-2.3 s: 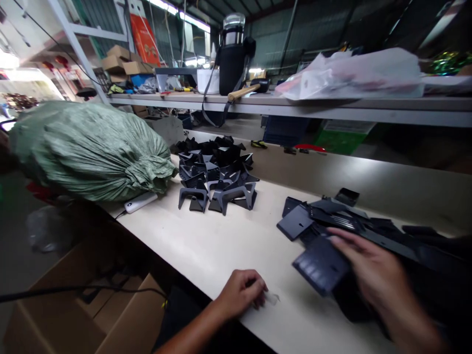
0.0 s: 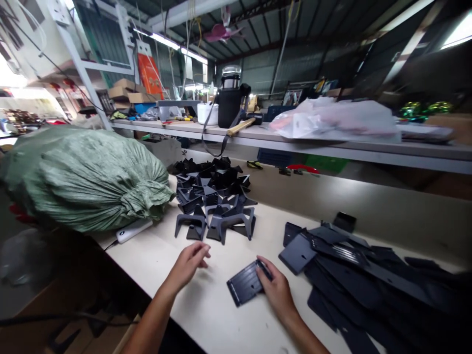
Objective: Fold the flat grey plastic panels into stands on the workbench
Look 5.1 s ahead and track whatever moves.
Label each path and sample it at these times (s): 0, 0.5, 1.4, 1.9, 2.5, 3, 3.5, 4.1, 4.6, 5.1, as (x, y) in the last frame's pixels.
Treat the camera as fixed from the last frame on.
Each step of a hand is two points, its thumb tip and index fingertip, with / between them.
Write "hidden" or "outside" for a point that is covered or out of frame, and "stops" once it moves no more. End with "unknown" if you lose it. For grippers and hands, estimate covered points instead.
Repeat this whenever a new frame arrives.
flat grey plastic panel with keyhole: (247, 283) (249, 286) (259, 276) (260, 293) (255, 283) (221, 288) (221, 287) (222, 290) (225, 286) (221, 301)
grey U-shaped plastic bracket: hidden (208, 194) (193, 274) (194, 300) (203, 303) (208, 283) (210, 282) (212, 280) (216, 272) (215, 286)
left hand: (208, 245)/(210, 250) (212, 193)/(210, 194) (186, 250)/(194, 255) (186, 271)/(211, 284) (186, 268)/(218, 280) (200, 261)/(221, 263) (201, 257)/(223, 262) (209, 261)/(226, 266) (214, 265)/(232, 259) (214, 249)/(215, 260)
right hand: (257, 265)/(256, 256) (259, 268)/(257, 258) (271, 264)/(271, 255) (278, 334)/(259, 308) (252, 297)/(253, 274) (220, 313)/(221, 275) (221, 313)/(222, 276) (220, 315)/(221, 277) (230, 282)/(229, 264) (221, 298)/(222, 295)

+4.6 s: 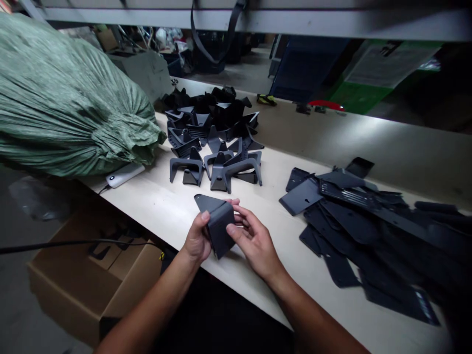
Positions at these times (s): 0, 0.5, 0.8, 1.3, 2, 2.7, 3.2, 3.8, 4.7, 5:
flat grey plastic panel with keyhole: (221, 229) (217, 242) (219, 238) (220, 244) (226, 249) (234, 242) (222, 259) (205, 278) (220, 296) (215, 296)
grey U-shaped plastic bracket: (212, 216) (210, 229) (211, 229) (213, 236) (224, 251) (231, 224) (218, 245) (201, 264) (215, 283) (211, 280)
left hand: (209, 211)/(230, 203) (209, 194)/(211, 205) (211, 192)/(210, 207) (209, 197)/(208, 204) (219, 233)/(200, 243) (215, 226)/(227, 234) (218, 222)/(218, 224) (199, 232)/(202, 235) (213, 258)/(214, 260) (205, 253)/(206, 253)
right hand: (227, 226)/(226, 208) (217, 241)/(218, 235) (212, 240)/(217, 236) (239, 233)/(234, 240) (230, 213)/(235, 229) (234, 236)/(226, 230) (227, 252)/(223, 256) (223, 281)/(213, 268) (219, 309)/(212, 280) (221, 310)/(212, 275)

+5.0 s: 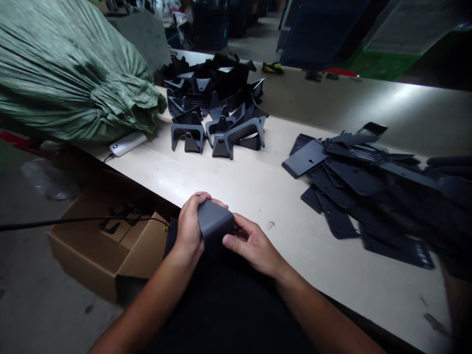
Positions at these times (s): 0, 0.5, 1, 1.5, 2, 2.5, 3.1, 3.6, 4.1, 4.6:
flat grey plastic panel with keyhole: (217, 230) (238, 244) (234, 241) (234, 277) (226, 291) (209, 259) (200, 218) hidden hidden hidden
grey U-shaped plastic bracket: (213, 217) (230, 236) (230, 243) (233, 250) (221, 271) (200, 245) (189, 219) hidden hidden hidden
left hand: (207, 196)/(208, 197) (208, 208)/(210, 208) (215, 235)/(211, 247) (210, 241)/(227, 239) (222, 246)/(223, 241) (185, 214)/(194, 221) (160, 218)/(160, 237) (129, 208)/(138, 201) (192, 212)/(198, 215) (204, 199)/(208, 199)
right hand: (221, 237)/(214, 216) (243, 222)/(238, 234) (288, 233)/(279, 220) (246, 290)/(230, 269) (228, 299)/(220, 246) (225, 250)/(217, 247) (211, 207)/(212, 212) (221, 201)/(222, 210) (222, 199)/(223, 211) (223, 198)/(223, 210)

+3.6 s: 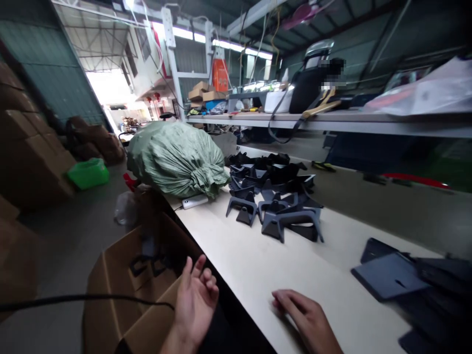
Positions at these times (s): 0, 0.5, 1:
left hand: (192, 259)/(202, 256) (242, 289)/(245, 296) (256, 279)/(257, 280)

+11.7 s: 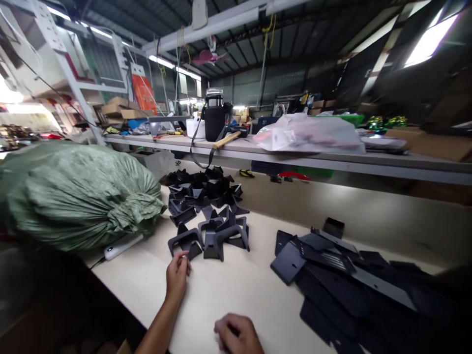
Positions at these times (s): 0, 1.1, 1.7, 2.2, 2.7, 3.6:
long grey U-shaped plastic bracket: (231, 232) (240, 258) (268, 264) (255, 288) (231, 314) (207, 335)
left hand: (188, 256)/(188, 252) (185, 257)/(188, 254) (192, 269)/(195, 265) (225, 313)/(234, 313) (211, 293)/(236, 285) (211, 330)/(223, 336)
right hand: (215, 316)/(216, 334) (244, 256)/(249, 249) (270, 273)/(277, 271) (260, 295)/(267, 286) (230, 344)/(234, 326) (318, 266)/(319, 244)

